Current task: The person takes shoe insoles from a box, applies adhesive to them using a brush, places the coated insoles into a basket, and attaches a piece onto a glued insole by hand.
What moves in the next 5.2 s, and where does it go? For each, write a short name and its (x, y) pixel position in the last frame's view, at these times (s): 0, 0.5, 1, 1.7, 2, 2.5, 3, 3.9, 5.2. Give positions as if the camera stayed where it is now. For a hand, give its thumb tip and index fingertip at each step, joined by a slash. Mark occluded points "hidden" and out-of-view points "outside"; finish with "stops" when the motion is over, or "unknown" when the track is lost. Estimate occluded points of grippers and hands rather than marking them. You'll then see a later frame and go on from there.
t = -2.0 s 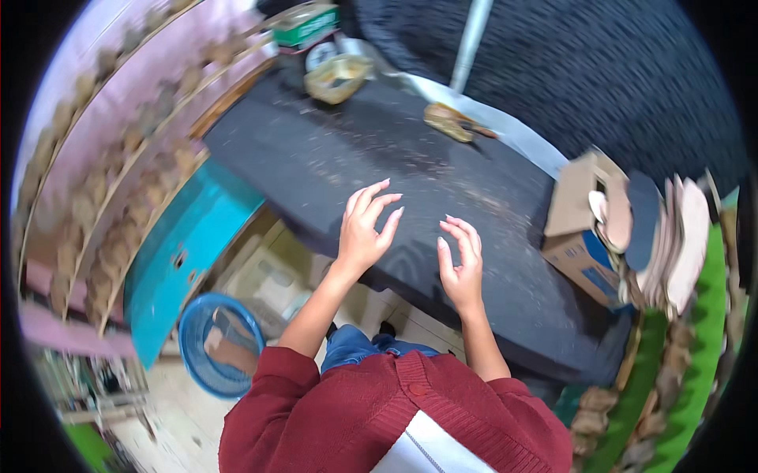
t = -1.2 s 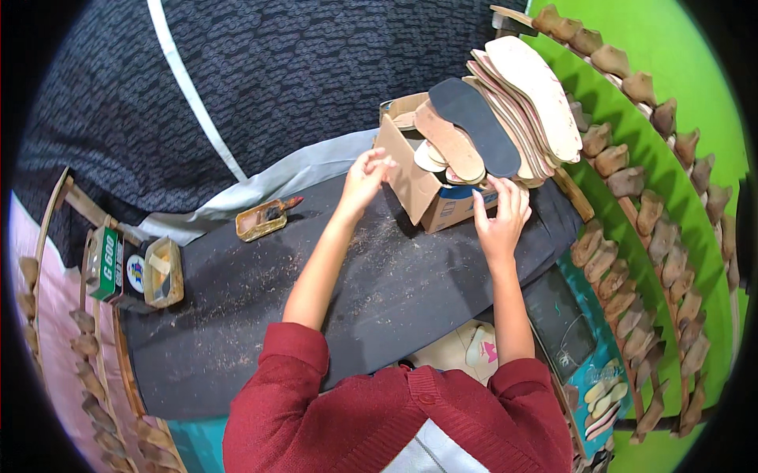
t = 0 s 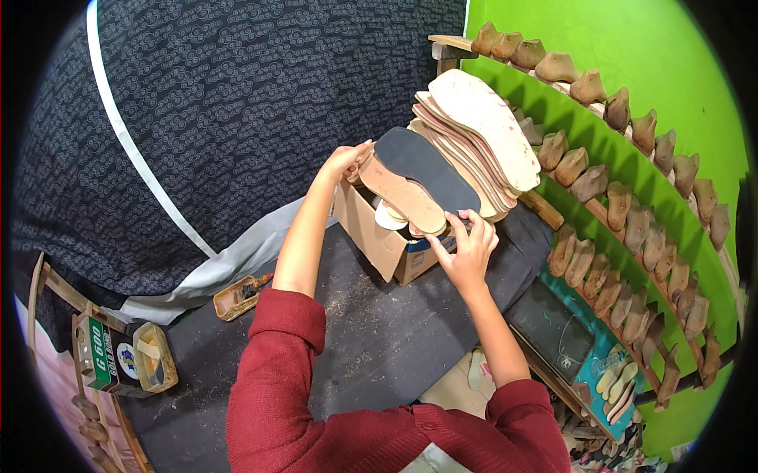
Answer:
tan shoe insole: (400, 194) (387, 196) (373, 203) (356, 211) (342, 235) (301, 314) (281, 380) (288, 375) (283, 369)
glue brush with red-orange handle: (250, 287) (250, 287) (250, 287) (250, 287) (250, 287) (250, 287) (250, 287) (250, 287) (218, 293)
left hand: (369, 144)/(367, 158) (345, 155)/(342, 166) (323, 174)/(328, 179) (303, 187)/(311, 185) (287, 214)/(295, 207) (241, 306)/(250, 301) (234, 384)/(239, 385) (234, 380)/(246, 387) (237, 367)/(243, 373)
right hand: (434, 238)/(451, 216) (427, 235)/(444, 213) (415, 237)/(431, 212) (411, 246)/(428, 210) (405, 266)/(422, 225) (367, 321)/(362, 286) (339, 364)/(323, 343) (290, 281)/(290, 274) (213, 275)/(214, 273)

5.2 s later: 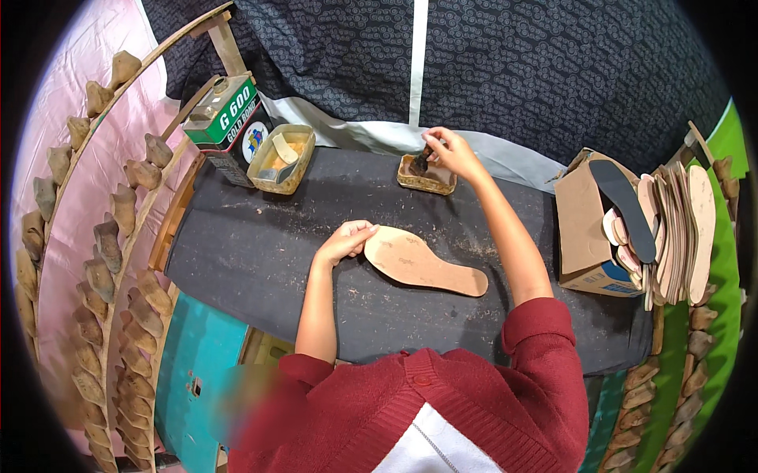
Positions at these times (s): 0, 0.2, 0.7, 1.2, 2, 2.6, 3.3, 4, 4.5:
tan shoe insole: (422, 265) (423, 266) (419, 272) (416, 272) (413, 276) (416, 285) (413, 288) stops
glue brush with red-orange handle: (428, 155) (441, 150) (469, 170) (448, 232) (428, 249) (477, 272) (460, 272) (453, 275) (453, 273)
left hand: (375, 227)/(373, 237) (373, 229)/(367, 240) (368, 239)/(359, 249) (369, 237)/(360, 248) (373, 246)/(367, 255) (369, 261)/(362, 271) stops
right hand: (428, 137)/(425, 137) (449, 131)/(442, 130) (503, 166)/(497, 159) (499, 223)/(484, 223) (457, 247)/(457, 240) (505, 266)/(507, 261) (485, 266)/(489, 260) (478, 268)/(482, 263) (477, 266)/(480, 260)

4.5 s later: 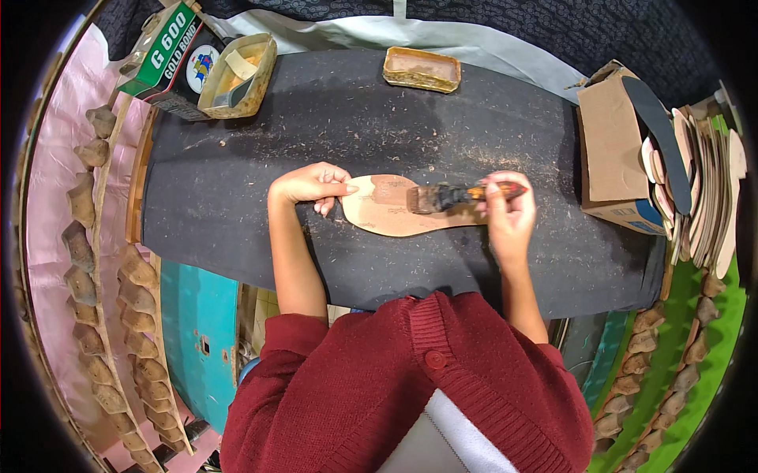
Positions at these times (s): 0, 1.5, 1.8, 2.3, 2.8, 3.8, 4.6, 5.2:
glue brush with red-orange handle: (462, 195) (510, 192) (529, 191) (540, 199) (539, 158) (476, 56) (415, 196) (449, 213)
right hand: (492, 186)/(496, 178) (534, 181)/(536, 176) (552, 179)/(555, 175) (562, 189)/(565, 184) (566, 146)/(570, 142) (496, 45)/(501, 46) (440, 194)/(448, 180) (467, 207)/(475, 205)

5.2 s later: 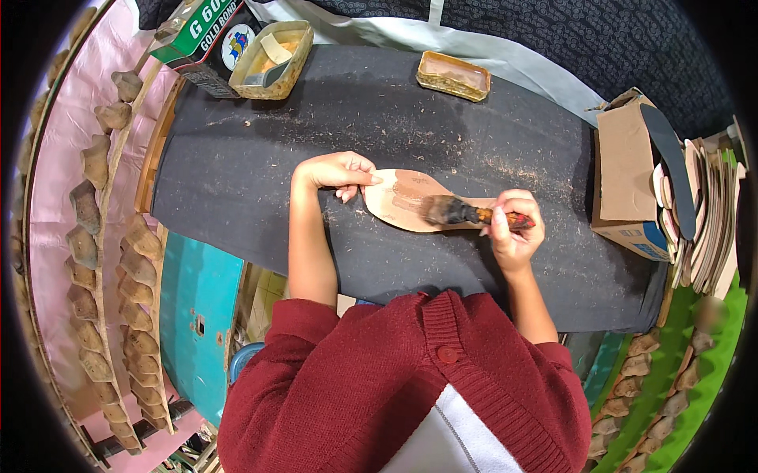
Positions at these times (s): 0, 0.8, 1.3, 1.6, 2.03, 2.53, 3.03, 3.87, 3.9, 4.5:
glue brush with red-orange handle: (473, 214) (436, 214) (433, 223) (466, 233) (456, 231) (455, 227) (456, 225) (494, 213) (482, 212) (501, 212)
right hand: (490, 210)/(498, 209) (455, 218)/(464, 211) (453, 228)/(463, 222) (478, 226)/(485, 227) (472, 224)/(476, 225) (473, 218)/(474, 217) (476, 216)/(476, 213) (530, 202)/(528, 200) (517, 203)/(515, 201) (532, 200)/(531, 201)

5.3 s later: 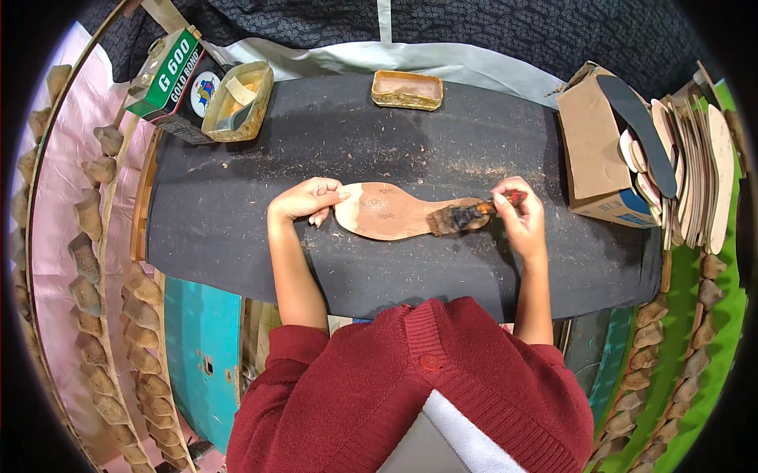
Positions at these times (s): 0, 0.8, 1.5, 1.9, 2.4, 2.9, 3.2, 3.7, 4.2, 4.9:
tan shoe insole: (404, 214) (394, 187) (384, 180) (384, 177) stops
glue brush with red-orange handle: (474, 213) (459, 73) (474, 108) (475, 187) (494, 198) (478, 195) (510, 196) (505, 200) (511, 197) (494, 190)
left hand: (347, 194)/(336, 204) (328, 151)/(335, 168) (319, 144)/(327, 160) (320, 140)/(328, 150) (317, 139)/(324, 149) (317, 138)/(324, 149) (315, 138)/(322, 149) stops
right hand: (500, 196)/(500, 195) (481, 67)/(481, 63) (519, 103)/(511, 104) (520, 176)/(513, 175) (527, 190)/(526, 187) (514, 190)/(513, 186) (541, 189)/(539, 187) (534, 188)/(530, 188) (540, 187)/(537, 187) (530, 184)/(526, 183)

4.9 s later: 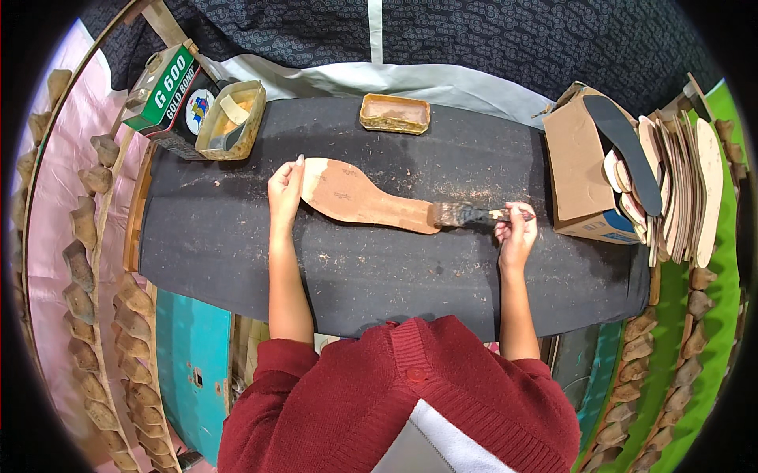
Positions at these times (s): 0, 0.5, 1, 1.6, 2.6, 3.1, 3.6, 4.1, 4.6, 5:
tan shoe insole: (366, 200) (366, 200) (368, 200) (363, 198) (361, 196) (360, 195) (363, 196) (339, 209) (206, 350) (227, 439)
glue brush with red-orange handle: (476, 215) (474, 213) (493, 188) (427, 111) (417, 113) stops
left hand: (301, 160)/(308, 169) (300, 160)/(308, 169) (303, 160)/(311, 169) (299, 159)/(308, 168) (298, 157)/(307, 165) (299, 154)/(308, 160) (301, 156)/(309, 162) (278, 180)/(283, 179) (175, 356)/(174, 347) (206, 445)/(205, 440)
right hand: (514, 207)/(511, 206) (512, 206)/(507, 204) (531, 189)/(520, 189) (464, 108)/(455, 113) (449, 103)/(442, 111) (445, 132)/(438, 138) (333, 130)/(329, 136) (295, 166)/(302, 168) (177, 337)/(177, 326) (202, 431)/(201, 425)

